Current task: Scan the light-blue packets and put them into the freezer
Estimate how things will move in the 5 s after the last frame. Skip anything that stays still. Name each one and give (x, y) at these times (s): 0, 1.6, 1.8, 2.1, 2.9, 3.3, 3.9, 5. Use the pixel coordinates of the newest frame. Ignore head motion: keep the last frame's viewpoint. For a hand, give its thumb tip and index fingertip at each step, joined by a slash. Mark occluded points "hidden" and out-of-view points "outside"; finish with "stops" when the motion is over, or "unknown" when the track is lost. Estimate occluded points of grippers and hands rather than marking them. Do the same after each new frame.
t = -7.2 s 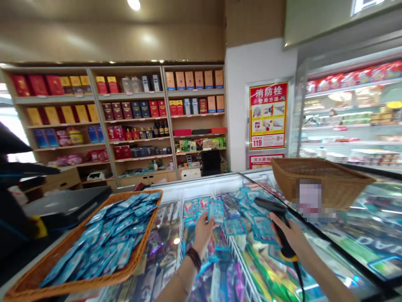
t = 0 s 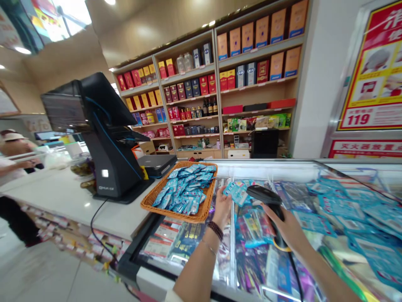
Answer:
black and yellow barcode scanner: (273, 209) outside outside outside (265, 207) (273, 209) (270, 207) (264, 212)
light-blue packet: (234, 192) (279, 199) (310, 199) hidden hidden hidden hidden hidden
light-blue packet: hidden hidden hidden hidden hidden hidden (206, 170) (231, 195)
left hand: (234, 194)/(227, 186) (278, 198)/(275, 199) (304, 198)/(300, 192) (279, 195)/(279, 187) (200, 204)/(198, 196) (201, 204)/(201, 194) (204, 173)/(201, 169) (234, 199)/(233, 199)
right hand: (261, 204)/(268, 219) (393, 215)/outside outside (394, 211)/outside (252, 202)/(261, 214) (259, 202)/(267, 216) (258, 202)/(265, 216) (252, 208)/(260, 224)

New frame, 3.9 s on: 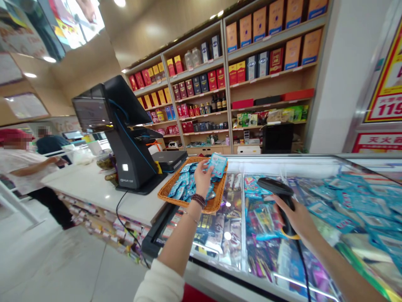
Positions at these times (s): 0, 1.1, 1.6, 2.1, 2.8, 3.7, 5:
black and yellow barcode scanner: (283, 200) (276, 205) (378, 209) outside (349, 193) (282, 199) (280, 202)
light-blue packet: (217, 164) (243, 189) (262, 190) (342, 198) hidden hidden hidden
light-blue packet: hidden hidden hidden hidden hidden (210, 181) (244, 184)
left hand: (215, 167)/(212, 164) (245, 193)/(244, 193) (260, 191)/(259, 191) (329, 202)/(334, 204) (230, 177)/(232, 171) (211, 189)/(208, 191) (245, 189)/(238, 190)
right hand: (271, 195)/(277, 209) (264, 200)/(273, 217) (351, 200)/(361, 219) outside (329, 185)/(337, 204) (268, 194)/(277, 210) (269, 197)/(276, 211)

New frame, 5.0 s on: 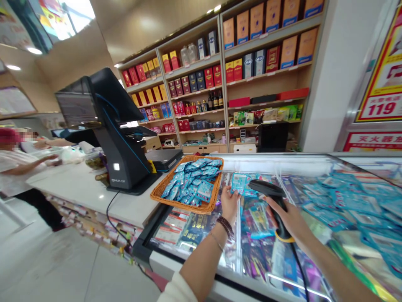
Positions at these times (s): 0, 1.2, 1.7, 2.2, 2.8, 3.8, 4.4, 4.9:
black and yellow barcode scanner: (275, 202) (357, 212) outside (399, 213) (272, 200) (276, 207) (274, 210) (274, 210)
light-blue packet: (239, 184) (252, 189) (318, 190) hidden hidden hidden hidden hidden
light-blue packet: (205, 190) (205, 190) (205, 190) (205, 190) (205, 190) (231, 187) stops
left hand: (241, 188)/(233, 189) (253, 191)/(248, 194) (318, 198)/(311, 190) (255, 183)/(260, 175) (203, 190)/(200, 184) (237, 191)/(230, 192) stops
right hand: (264, 197)/(271, 211) (338, 201)/(340, 215) outside (372, 199)/(371, 214) (261, 197)/(266, 208) (265, 202)/(270, 218) (263, 204)/(269, 220) (264, 204)/(271, 221)

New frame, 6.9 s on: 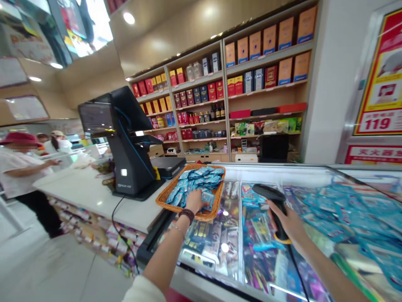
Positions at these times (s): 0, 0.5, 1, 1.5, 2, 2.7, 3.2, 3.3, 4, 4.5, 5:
black and yellow barcode scanner: (276, 207) (285, 212) (283, 214) (276, 215) (277, 216) outside outside outside (308, 206) (276, 212) (278, 213)
light-blue packet: (207, 200) (209, 186) (236, 197) (238, 198) (236, 198) (292, 200) (339, 206) hidden hidden hidden hidden
left hand: (205, 203)/(202, 193) (207, 191)/(205, 183) (243, 199)/(238, 199) (244, 202)/(239, 199) (243, 202)/(238, 200) (298, 200)/(287, 203) (331, 210)/(336, 212) (323, 210)/(327, 213) (221, 186)/(222, 181) (205, 208)/(201, 196) (202, 201)/(203, 193)
right hand: (266, 200)/(271, 212) (272, 204)/(276, 217) (272, 207)/(273, 215) (265, 211)/(272, 226) (266, 210)/(273, 226) outside outside outside (293, 198)/(298, 209) (264, 205)/(268, 213) (266, 206)/(266, 211)

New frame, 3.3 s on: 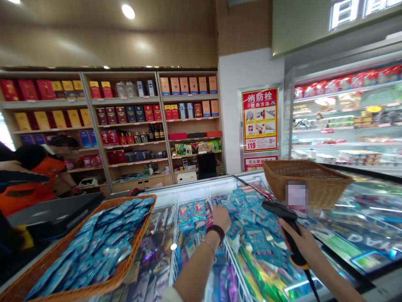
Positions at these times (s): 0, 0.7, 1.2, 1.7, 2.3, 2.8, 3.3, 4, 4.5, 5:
black and yellow barcode scanner: (289, 227) (211, 221) (193, 235) (195, 235) (193, 236) (185, 249) (185, 248) (262, 225) (283, 229) (219, 228)
light-blue packet: hidden hidden hidden (120, 239) (159, 218) (161, 228) (159, 228) (211, 220) (237, 209) hidden
left hand: (228, 216)/(231, 217) (143, 225)/(146, 216) (119, 266)/(115, 248) (114, 257)/(118, 243) (158, 225)/(153, 220) (161, 235)/(157, 230) (161, 235)/(157, 230) (210, 222)/(206, 224) (238, 215)/(236, 206) (154, 223)/(158, 213)
right hand: (277, 218)/(282, 231) (201, 217)/(208, 225) (182, 233)/(188, 239) (184, 233)/(188, 237) (183, 235)/(188, 240) (176, 247)/(185, 260) (176, 249)/(186, 262) (249, 218)/(255, 227) (269, 222)/(277, 233) (209, 222)/(216, 234)

